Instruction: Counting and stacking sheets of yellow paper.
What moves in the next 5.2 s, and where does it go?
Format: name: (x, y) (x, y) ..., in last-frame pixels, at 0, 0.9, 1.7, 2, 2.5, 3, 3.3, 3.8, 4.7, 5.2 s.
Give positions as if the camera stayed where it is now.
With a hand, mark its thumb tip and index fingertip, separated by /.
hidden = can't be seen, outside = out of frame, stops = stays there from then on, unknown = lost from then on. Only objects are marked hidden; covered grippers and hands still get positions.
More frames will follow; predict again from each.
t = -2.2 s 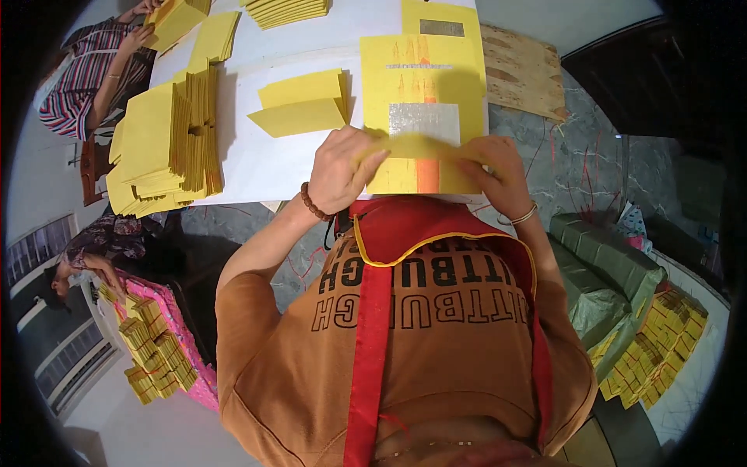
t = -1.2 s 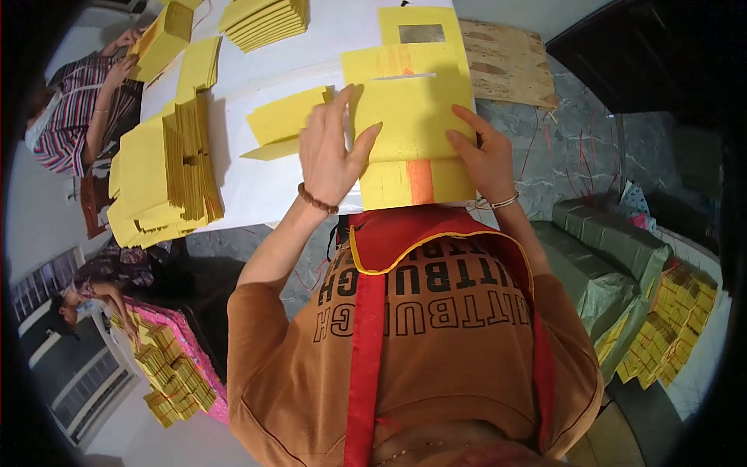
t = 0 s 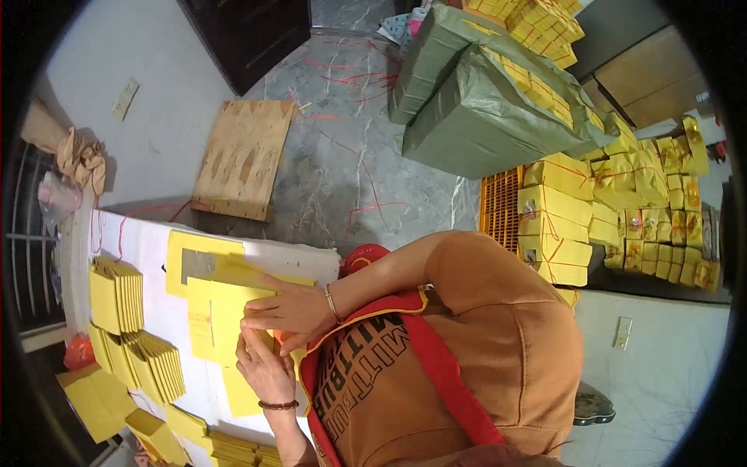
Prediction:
bundle of yellow paper sheets: (237, 322) (208, 353) (313, 405) (327, 395) (314, 393) (233, 386) (232, 381) stops
left hand: (276, 354)/(244, 324) (221, 376)/(198, 364) (319, 427)/(309, 419) (317, 403)/(312, 391) (311, 405)/(303, 394) (247, 403)/(231, 393) (244, 386)/(228, 376) (253, 371)/(233, 361) (257, 368)/(238, 365) (235, 365)/(223, 363)
right hand: (287, 355)/(245, 324) (244, 337)/(217, 282) (228, 341)/(214, 322) (240, 316)/(222, 314) (229, 306)/(218, 308) (238, 315)/(227, 317) (242, 318)/(232, 322) unknown

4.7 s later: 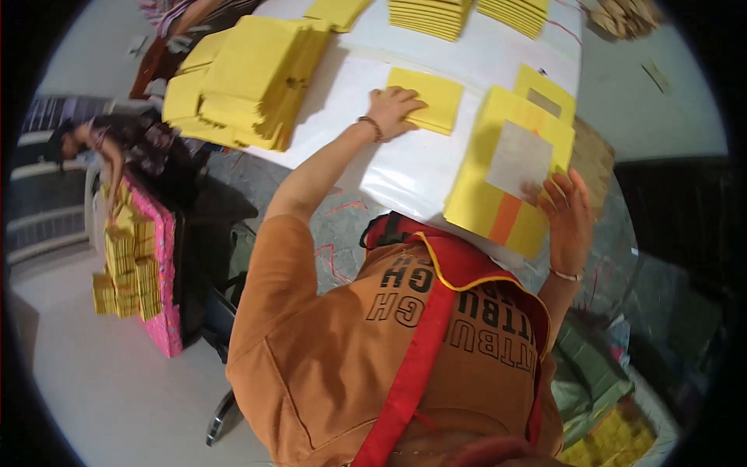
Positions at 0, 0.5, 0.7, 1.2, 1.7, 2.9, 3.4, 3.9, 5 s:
thick stack of yellow paper with silver foil squares: (514, 168) (514, 168) (514, 168) (507, 167) (527, 179) stops
bundle of yellow paper sheets: hidden hidden hidden hidden hidden (515, 214) (516, 211) (511, 196) (518, 175)
left hand: (417, 128)/(425, 107) (439, 111)/(441, 96) (471, 112)/(473, 101) (469, 132)/(488, 141) (485, 173)/(490, 145) (494, 208)/(490, 204) (494, 202)/(487, 203) (473, 186)/(502, 174) (478, 168)/(472, 117)
right hand: (581, 197)/(571, 172) (597, 201)/(599, 183) (590, 198)/(594, 181) (549, 195)/(543, 175) (548, 222)/(554, 194) (559, 210)/(530, 200) (564, 220)/(530, 197) (531, 216)/(529, 204) (534, 202)/(550, 183)

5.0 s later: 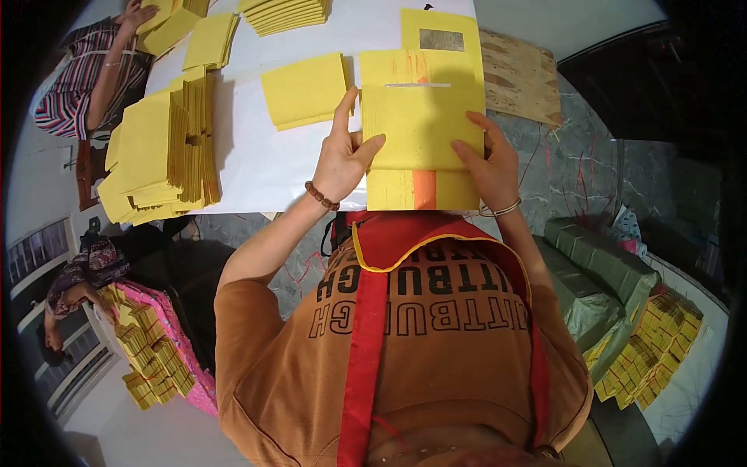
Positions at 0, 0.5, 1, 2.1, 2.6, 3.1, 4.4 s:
bundle of yellow paper sheets: (423, 128) (423, 127) (422, 117) (302, 86) stops
left hand: (379, 140)/(352, 93) (390, 147)/(386, 104) (423, 201)/(435, 152) (308, 97)/(321, 74) (319, 120)/(330, 83) (333, 108)/(335, 77) (399, 169)/(398, 167)
right hand: (456, 145)/(467, 117) (458, 141)/(467, 118) (436, 171)/(449, 132) (459, 172)/(454, 134) (461, 171)/(451, 142) (459, 162)/(454, 138) (481, 164)/(457, 145)

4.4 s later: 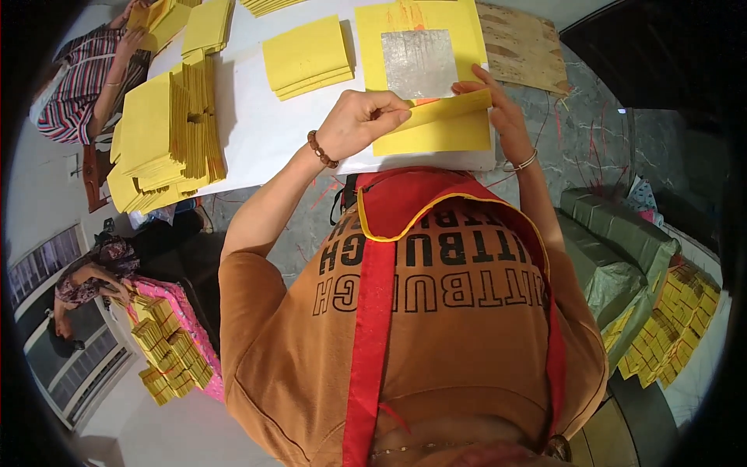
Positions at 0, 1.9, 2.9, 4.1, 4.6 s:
bundle of yellow paper sheets: (434, 110) (389, 45) (394, 43) (283, 52) (291, 52)
left hand: (402, 115)/(402, 115) (374, 87)/(367, 71) (426, 136)/(430, 94) (317, 78)/(325, 51) (327, 85)/(319, 46)
right hand: (487, 105)/(460, 91) (460, 86)/(468, 62) (431, 134)/(433, 87) (497, 96)/(478, 81) (483, 98)/(475, 82)

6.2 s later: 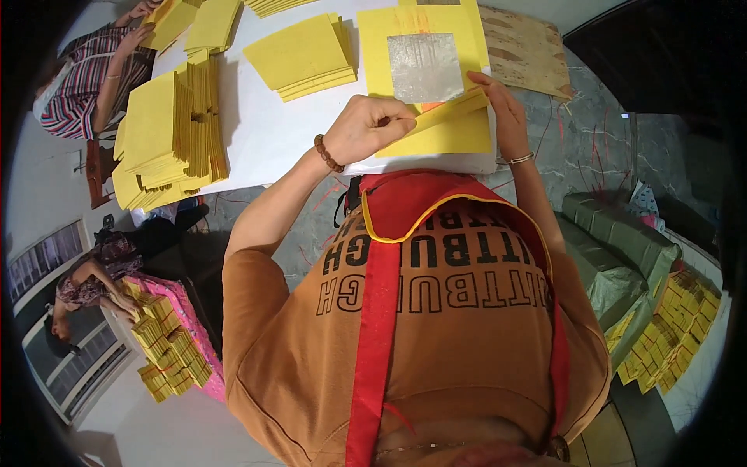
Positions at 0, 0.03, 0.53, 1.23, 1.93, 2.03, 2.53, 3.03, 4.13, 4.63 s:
bundle of yellow paper sheets: (298, 53) (298, 53) (298, 53) (298, 53) (298, 53) (298, 53) (298, 53) (298, 53) (308, 75) (336, 51)
bundle of yellow paper sheets: (437, 114) (436, 114) (435, 114) (435, 102) (427, 72) (427, 73) (426, 71) (430, 74) (330, 160) (286, 44)
left hand: (408, 125)/(408, 127) (407, 125)/(407, 127) (406, 122)/(408, 126) (368, 117)/(399, 98) (386, 79)/(376, 71) (385, 77)/(370, 58) (411, 110)/(423, 81) (416, 108)/(428, 79) (304, 158)/(315, 149) (264, 58)/(272, 51)
right hand: (489, 87)/(472, 90) (490, 87)/(472, 90) (499, 94)/(474, 91) (486, 117)/(480, 109) (471, 85)/(477, 62) (470, 85)/(475, 62) (468, 89)/(478, 66) (439, 130)/(446, 82) (338, 62)/(335, 62) (311, 42)/(331, 57)

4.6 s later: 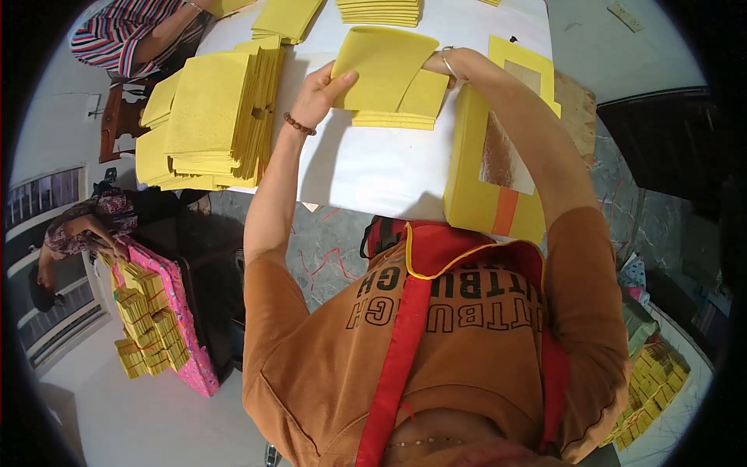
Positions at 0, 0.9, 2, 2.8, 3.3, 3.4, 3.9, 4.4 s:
small pile of folded yellow paper: (399, 107) (389, 96) (391, 97) (367, 108) (374, 136) (378, 133) (384, 121) (396, 91)
bundle of yellow paper sheets: (423, 93) (395, 91) hidden hidden hidden hidden hidden hidden
bundle of yellow paper sheets: (381, 70) (379, 46) (395, 83) hidden hidden hidden hidden hidden
left hand: (355, 78)/(362, 70) (347, 72)/(355, 50) (378, 90)/(353, 84) (356, 116)/(351, 88) (361, 142)/(360, 120) (362, 139)/(361, 120) (363, 116)/(357, 115) (376, 89)/(366, 93)
right hand: (402, 75)/(412, 95) (425, 82)/(419, 77) (409, 84)/(429, 67) (390, 113)/(434, 99) (392, 159)/(418, 126) (393, 156)/(413, 129) (389, 139)/(404, 131) (417, 106)/(435, 104)

